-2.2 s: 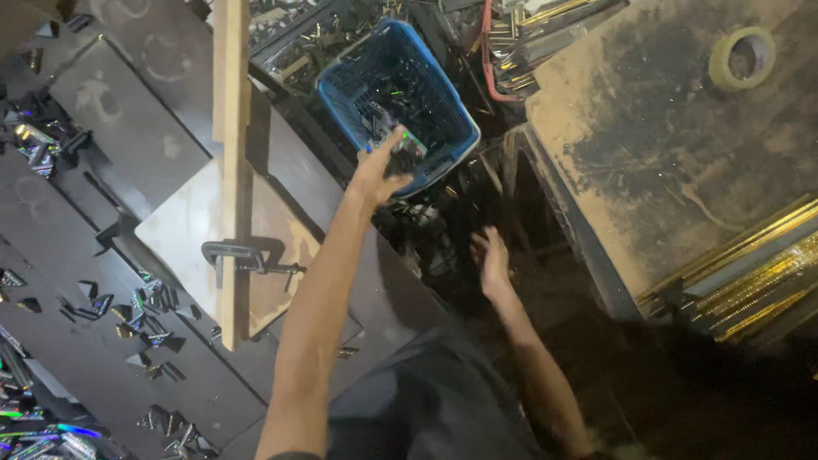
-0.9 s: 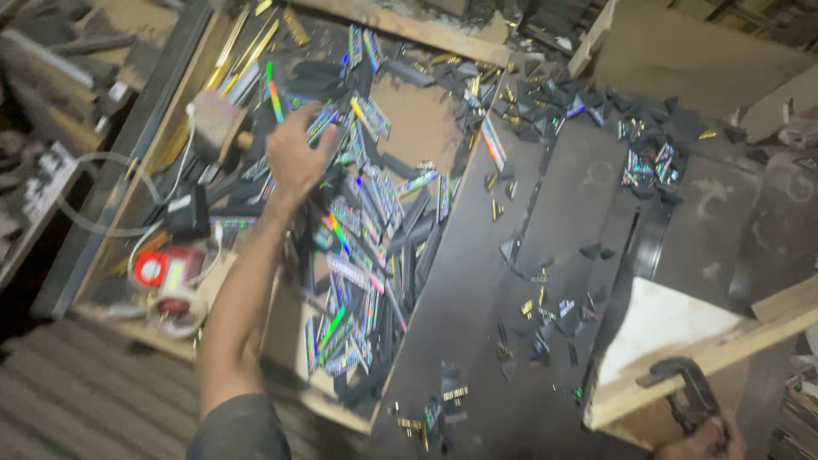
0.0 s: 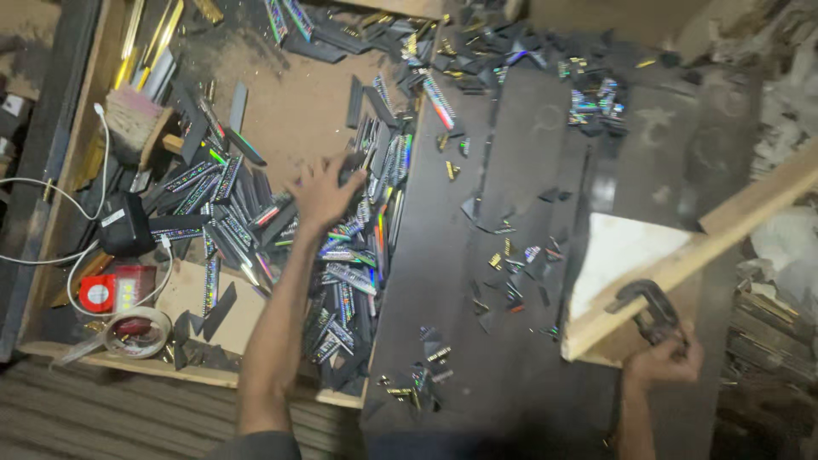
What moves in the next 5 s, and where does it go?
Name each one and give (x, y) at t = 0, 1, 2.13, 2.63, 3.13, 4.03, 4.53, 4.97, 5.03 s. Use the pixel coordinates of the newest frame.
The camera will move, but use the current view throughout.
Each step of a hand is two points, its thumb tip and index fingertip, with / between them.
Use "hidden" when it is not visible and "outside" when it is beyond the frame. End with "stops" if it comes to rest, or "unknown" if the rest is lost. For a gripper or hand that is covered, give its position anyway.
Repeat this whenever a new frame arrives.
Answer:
wooden cutting sled with diagonal fence and clamp: (635, 289) (666, 321) (682, 335) (662, 317) (654, 310) (642, 308) (635, 288) (645, 318) (639, 317)
holographic moulding strip: hidden (514, 342) hidden hidden hidden (570, 335) (555, 329) (568, 349) (561, 351)
left hand: (369, 167)/(350, 142) (499, 343)/(516, 331) (570, 303)/(566, 287) unknown
right hand: (687, 320)/(698, 307) (699, 331)/(703, 316) (696, 351)/(703, 343) (649, 334)/(665, 327) (639, 326)/(658, 320) (592, 353)/(584, 326) (583, 322)/(575, 304) (583, 356)/(576, 325) (584, 362)/(573, 335)

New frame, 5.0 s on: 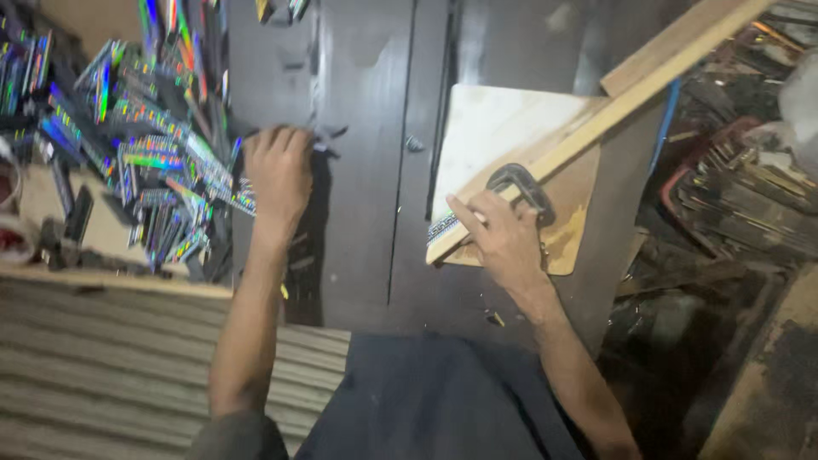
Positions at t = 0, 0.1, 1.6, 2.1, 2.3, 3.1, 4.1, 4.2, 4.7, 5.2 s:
wooden cutting sled with diagonal fence and clamp: (521, 179) (517, 180) (518, 163) (515, 168) (515, 168) (532, 64) (515, 175) stops
holographic moulding strip: (442, 226) (437, 230) (433, 315) stops
holographic moulding strip: hidden hidden (440, 210) (409, 293) (420, 302) (420, 302) (420, 302) (420, 302) (420, 302) hidden
holographic moulding strip: hidden hidden hidden (365, 227) (434, 238) (455, 106) (424, 275) (424, 275) (424, 275) hidden
holographic moulding strip: hidden hidden hidden (272, 206) (272, 206) (261, 198) (450, 212) (449, 214) (439, 221) (420, 277)
holographic moulding strip: hidden hidden hidden (289, 195) (289, 195) (289, 195) (289, 195) (289, 195) (294, 184) (390, 277)
left hand: (306, 138)/(304, 123) (304, 138)/(304, 124) (290, 149)/(277, 132) (381, 223)/(369, 213) (426, 245)/(428, 235) (345, 211)/(347, 189) (436, 227)/(435, 217) (433, 227)/(434, 217) (277, 179)/(286, 160) (388, 256)/(399, 245)
right hand: (463, 233)/(449, 197) (466, 241)/(449, 211) (469, 211)/(453, 182) (427, 289)/(429, 265) (452, 249)/(449, 227) (487, 129)/(473, 106) (463, 246)/(453, 218) (463, 236)/(453, 203) (468, 224)/(448, 199) (430, 286)/(433, 260)

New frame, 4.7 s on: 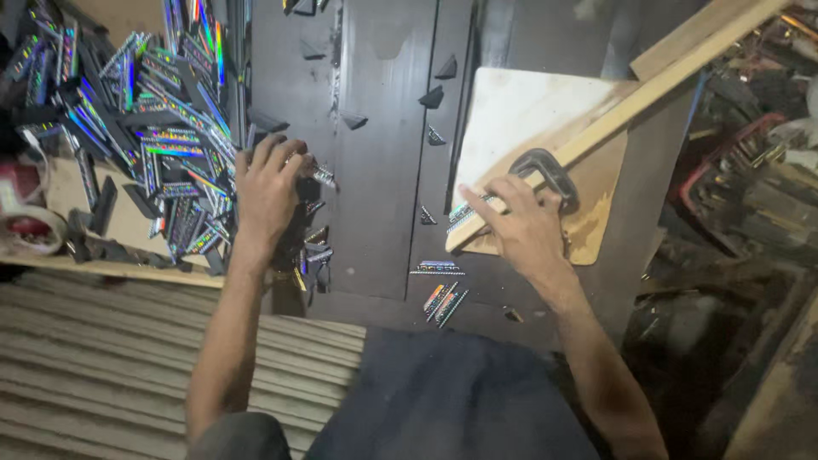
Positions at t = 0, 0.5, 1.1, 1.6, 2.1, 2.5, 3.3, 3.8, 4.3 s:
wooden cutting sled with diagonal fence and clamp: (542, 166) (542, 170) (540, 167) (546, 153) (544, 167) (545, 167) (545, 167) (543, 168) (548, 150)
holographic moulding strip: (459, 213) (439, 270) (439, 272) (439, 272) (439, 272) (439, 272) hidden hidden hidden
holographic moulding strip: (317, 174) (415, 267) (477, 211) (460, 207) (465, 215) (459, 263) hidden hidden hidden
holographic moulding strip: hidden hidden hidden hidden hidden hidden (469, 250) (467, 214) (467, 200)
left hand: (297, 170)/(307, 151) (409, 247)/(419, 237) (457, 220)/(451, 217) (209, 114)/(162, 103) (335, 151)/(329, 130) (329, 169)/(316, 153) (454, 260)/(449, 234) (453, 228)/(450, 217) (319, 194)/(299, 178)
right hand: (488, 217)/(469, 192) (449, 279)/(452, 253) (486, 228)/(476, 201) (489, 209)/(478, 179) (494, 222)/(477, 184) (461, 251)/(465, 240) (493, 252)/(485, 239) (487, 239)/(483, 209) (491, 203)/(479, 169)

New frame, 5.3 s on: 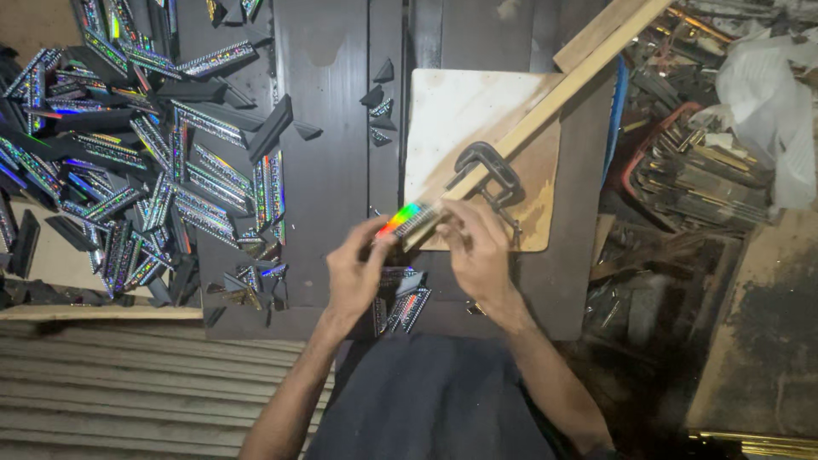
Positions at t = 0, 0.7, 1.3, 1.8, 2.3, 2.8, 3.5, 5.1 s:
wooden cutting sled with diagonal fence and clamp: (482, 158) (486, 112) (482, 161) (482, 161) (484, 137) (482, 165) stops
holographic moulding strip: (406, 220) (415, 171) (392, 272) (395, 276) (395, 276) (395, 276) hidden hidden
holographic moulding strip: hidden hidden (369, 242) (403, 212) (406, 206) (411, 223) hidden hidden
holographic moulding strip: (275, 185) (275, 185) (275, 185) (275, 185) (275, 185) (274, 189) (411, 218) hidden
left hand: (391, 236)/(388, 221) (273, 190)/(248, 177) (333, 231)/(344, 220) (392, 228)/(389, 219) (355, 212)/(350, 199) (274, 201)/(256, 197) (393, 225)/(388, 218) outside
right hand: (446, 225)/(447, 203) (443, 167)/(424, 144) (405, 278)/(400, 260) (444, 229)/(443, 210) (450, 198)/(431, 171) (443, 232)/(418, 200) (445, 251)/(436, 233) (439, 229)/(419, 199)

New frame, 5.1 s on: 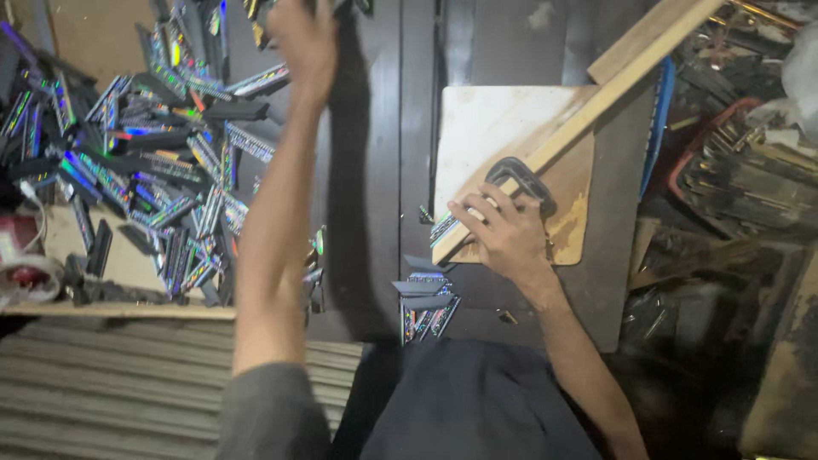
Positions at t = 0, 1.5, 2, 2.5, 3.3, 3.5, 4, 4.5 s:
wooden cutting sled with diagonal fence and clamp: (515, 174) (516, 171) (517, 133) (515, 165) stops
holographic moulding strip: (444, 227) (423, 280) hidden hidden hidden hidden hidden hidden
holographic moulding strip: hidden (411, 211) (437, 198) (447, 216) (433, 261) (433, 265) (438, 266) (442, 268)
holographic moulding strip: hidden hidden hidden hidden (216, 217) (285, 150) (367, 205) (452, 216)
left hand: outside (399, 225)/(394, 210) (402, 221)/(392, 214) (303, 209)/(276, 194) (226, 220)/(222, 216) (275, 194)/(264, 191) (365, 225)/(346, 233) (436, 235)/(434, 221)
right hand: (471, 232)/(451, 204) (440, 291)/(437, 277) (476, 188)/(462, 165) (479, 227)/(451, 200) (467, 270)/(463, 257) (460, 279)/(464, 268) (465, 277)/(466, 265) (473, 232)/(458, 208)

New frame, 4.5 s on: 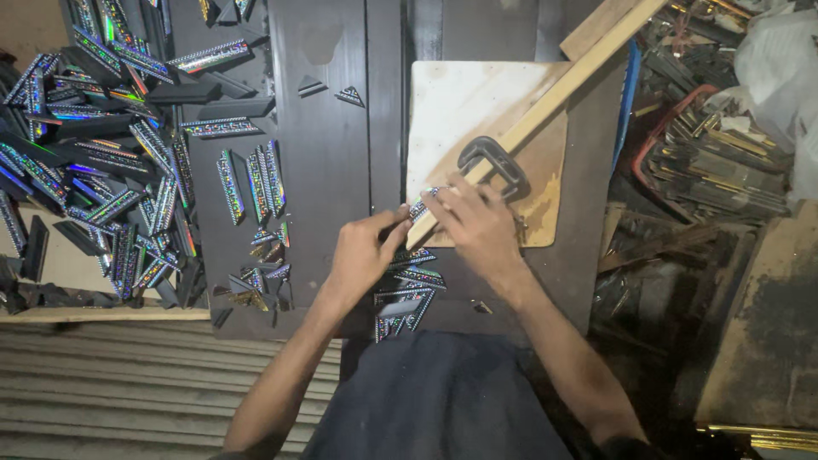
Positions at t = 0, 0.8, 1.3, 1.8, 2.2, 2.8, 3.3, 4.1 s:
wooden cutting sled with diagonal fence and clamp: (487, 153) (488, 154) (488, 154) (487, 155) (497, 44) (489, 144) stops
holographic moulding strip: (423, 203) (410, 234) hidden hidden hidden hidden hidden hidden
holographic moulding strip: (230, 187) (206, 171) (400, 242) (430, 199) (421, 102) (395, 248) (410, 248) (410, 248)
holographic moulding strip: hidden hidden hidden hidden hidden hidden (399, 201) (417, 204)
left hand: (408, 223)/(405, 208) (216, 193)/(204, 188) (417, 248)/(406, 233) (415, 217)/(408, 215) (287, 180)/(268, 182) (274, 200)/(234, 186) (391, 219)/(383, 208) (260, 177)/(242, 171)
right hand: (445, 219)/(429, 195) (435, 232)/(429, 221) (426, 243)/(422, 224) (448, 235)/(433, 203) (449, 128)/(430, 105) (415, 264)/(408, 243) (451, 211)/(453, 196) (448, 207)/(426, 180)

